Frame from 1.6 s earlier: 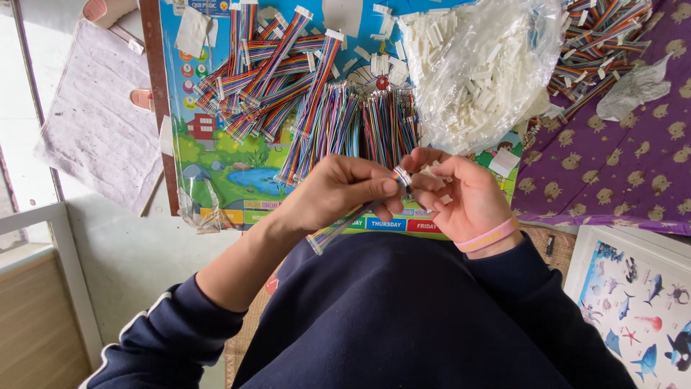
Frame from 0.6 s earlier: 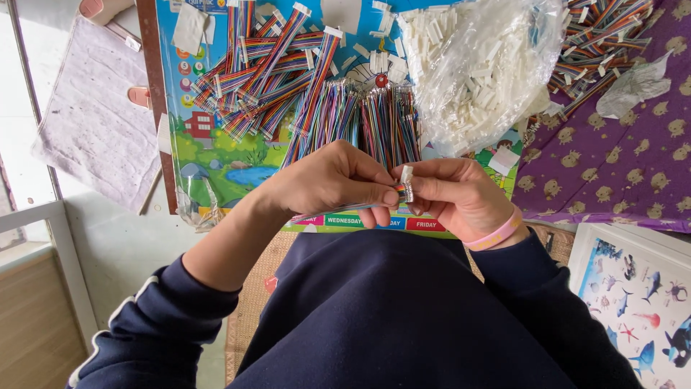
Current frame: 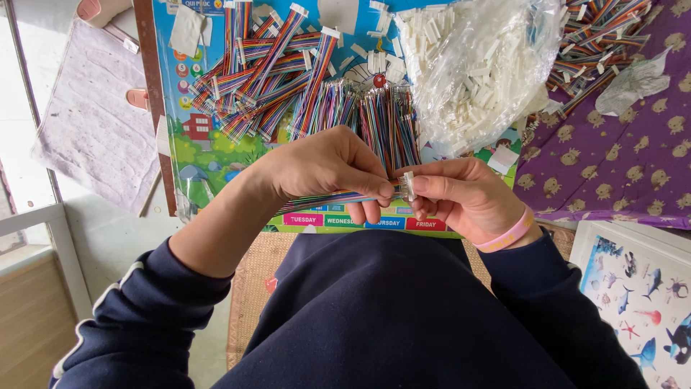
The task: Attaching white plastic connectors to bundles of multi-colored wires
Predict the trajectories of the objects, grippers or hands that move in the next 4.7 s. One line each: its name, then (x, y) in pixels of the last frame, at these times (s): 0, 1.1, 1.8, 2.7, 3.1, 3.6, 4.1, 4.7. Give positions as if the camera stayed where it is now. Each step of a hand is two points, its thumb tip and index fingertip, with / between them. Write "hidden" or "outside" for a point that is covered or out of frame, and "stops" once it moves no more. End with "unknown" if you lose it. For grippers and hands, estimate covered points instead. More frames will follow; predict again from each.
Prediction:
multi-colored wire bundle: (339, 198) (334, 198) (338, 209) (347, 176) (267, 42) stops
multi-colored wire bundle: hidden hidden hidden hidden hidden (407, 125) (403, 101) (377, 198)
white plastic connector: (409, 186) (406, 186) (408, 186) (405, 166) (317, 44) stops
left hand: (394, 199)/(393, 204) (392, 200)/(389, 203) (396, 196)/(395, 213) (395, 165)/(390, 182) (372, 93)/(375, 77) (416, 178)/(394, 203) (411, 153)/(400, 177) (427, 164)/(420, 178)
right hand: (423, 188)/(407, 173) (416, 187)/(405, 176) (412, 189)/(406, 184) (407, 165)/(402, 164) (405, 192)/(429, 182) (426, 185)/(422, 186) (409, 178)/(421, 198) (425, 134)/(419, 151)

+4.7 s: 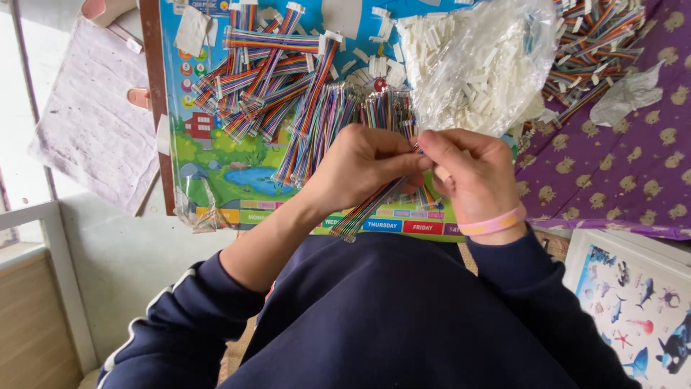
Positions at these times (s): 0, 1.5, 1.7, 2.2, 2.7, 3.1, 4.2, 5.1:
multi-colored wire bundle: (378, 198) (360, 205) (360, 209) (342, 203) (343, 201) (343, 202) stops
white plastic connector: hidden (424, 174) (408, 176) (412, 190) (413, 191) (413, 192) (411, 197) (407, 190)
left hand: (428, 165)/(420, 178) (408, 194)/(410, 197) (409, 200)/(409, 204) (398, 208)/(398, 209) (400, 208)/(399, 209) (399, 209)/(400, 209) (397, 205)/(399, 209) (395, 199)/(392, 214)
right hand: (426, 136)/(419, 153) (420, 185)/(410, 152) (416, 197)/(404, 172) (424, 198)/(411, 186) (423, 195)/(411, 184) (425, 196)/(412, 186) (418, 199)/(409, 193) (409, 196)/(407, 190)

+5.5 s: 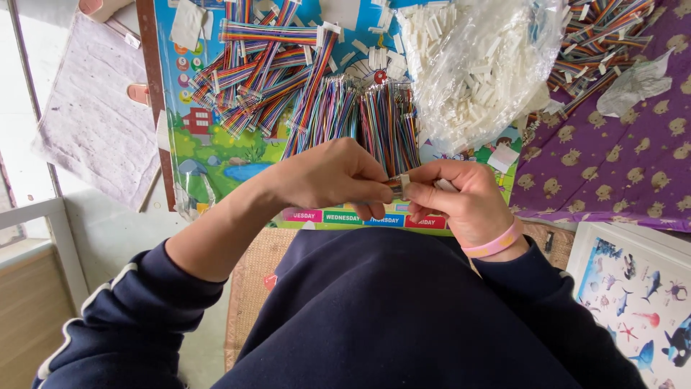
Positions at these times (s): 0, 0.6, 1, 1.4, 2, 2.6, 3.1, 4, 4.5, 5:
multi-colored wire bundle: (341, 197) (339, 202) (339, 199) (336, 198) (343, 187) (350, 182) (350, 182) (278, 32) stops
white plastic connector: (405, 186) (400, 190) (404, 187) (401, 189) (404, 178) (408, 175) (405, 172) (328, 17) stops
left hand: (389, 195)/(387, 215) (388, 189)/(392, 202) (385, 170)/(387, 188) (384, 166)/(378, 181) (383, 181)/(375, 203) (395, 185)/(376, 204) (391, 179)/(377, 200) (379, 126)/(370, 132) (387, 167)/(369, 198) (401, 166)/(401, 181)
right hand: (406, 188)/(404, 186) (400, 192)/(399, 190) (410, 185)/(405, 180) (406, 188)/(401, 183) (407, 182)/(407, 175) (411, 182)/(411, 175) (410, 178)/(409, 172) (379, 179)/(393, 183) (400, 178)/(390, 176) (402, 185)/(401, 187)

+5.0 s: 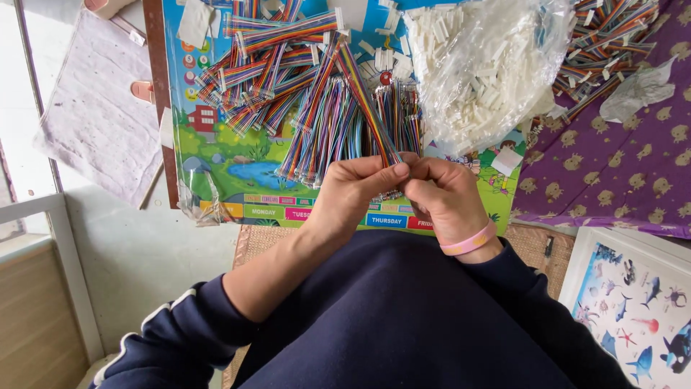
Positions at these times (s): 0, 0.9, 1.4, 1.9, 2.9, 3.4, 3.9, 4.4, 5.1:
multi-colored wire bundle: (368, 108) (383, 195) (380, 198) (378, 195) (372, 192) (363, 201) (362, 200) (346, 198) (345, 198)
white plastic connector: hidden hidden hidden hidden hidden (432, 163) (417, 170) (416, 187) (413, 186)
left hand: (409, 167)/(409, 182) (430, 166)/(426, 184) (426, 173)/(423, 190) (420, 167)/(419, 182) (416, 165)/(417, 174) (409, 192)/(412, 195) (408, 192)/(413, 193) (399, 199)/(400, 198) (400, 198)/(397, 200)
right hand: (408, 187)/(407, 188) (430, 142)/(423, 154) (430, 128)/(418, 162) (434, 138)/(430, 177) (434, 138)/(417, 140) (427, 169)/(417, 145) (417, 171)/(409, 170) (427, 188)/(413, 177) (420, 187)/(413, 176)

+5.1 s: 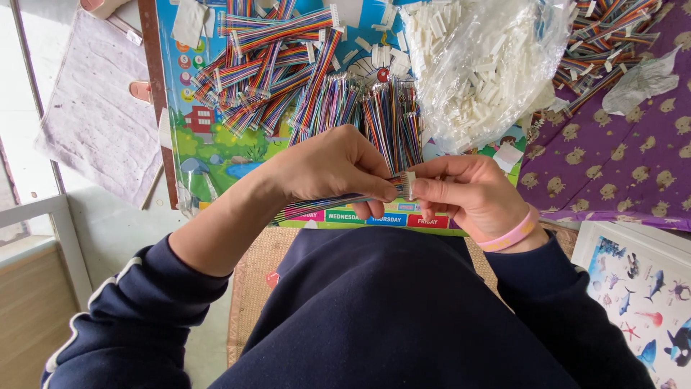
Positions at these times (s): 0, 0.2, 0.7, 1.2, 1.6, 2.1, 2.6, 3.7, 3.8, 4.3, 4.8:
multi-colored wire bundle: (340, 200) (342, 204) (343, 190) (269, 71) (265, 36) stops
multi-colored wire bundle: hidden hidden hidden hidden (382, 139) (391, 122) (383, 174) (376, 193) (373, 194) (369, 193) (367, 192)
left hand: (397, 198)/(394, 200) (399, 193)/(396, 202) (392, 198)/(391, 212) (341, 69)/(331, 94) (379, 159)/(366, 171) (408, 124)/(410, 146) (434, 134)/(424, 154) (415, 162)/(413, 176) (415, 164)/(413, 178) (413, 163)/(410, 176) (412, 161)/(409, 172)
right hand: (418, 186)/(411, 174) (415, 182)/(413, 174) (400, 189)/(401, 184) (402, 161)/(404, 169) (403, 178)/(400, 184) (396, 189)/(402, 205) (430, 107)/(427, 121) (415, 131)/(410, 143) (410, 133)/(408, 146) (414, 135)/(407, 136) (413, 138)/(400, 138)

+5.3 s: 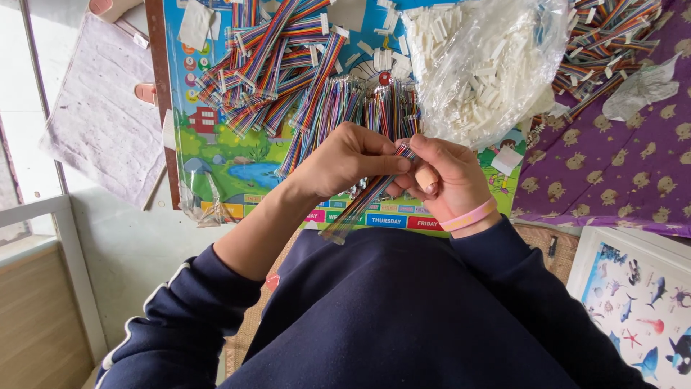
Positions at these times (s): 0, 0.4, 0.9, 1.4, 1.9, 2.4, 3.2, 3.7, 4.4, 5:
multi-colored wire bundle: (367, 194) (368, 195) (370, 194) (363, 203) (356, 184) (358, 198) (347, 197) (344, 195) (343, 193) (345, 182)
white plastic connector: hidden hidden hidden hidden hidden (414, 174) (413, 182) (408, 180) (402, 183) (404, 177)
left hand: (408, 168)/(405, 177) (411, 167)/(408, 176) (413, 167)/(410, 177) (402, 171)/(400, 183) (400, 158)/(403, 167) (402, 186)/(407, 190) (398, 194)/(400, 198) (396, 193)/(396, 196) (393, 192)/(394, 200) (392, 181)/(387, 204)
right hand: (411, 142)/(394, 141) (415, 139)/(397, 145) (420, 138)/(406, 151) (405, 147)/(395, 153) (427, 157)/(408, 127) (416, 189)/(406, 163) (423, 185)/(412, 174) (418, 182)/(410, 173) (405, 186)/(404, 178) (404, 180)/(405, 175)

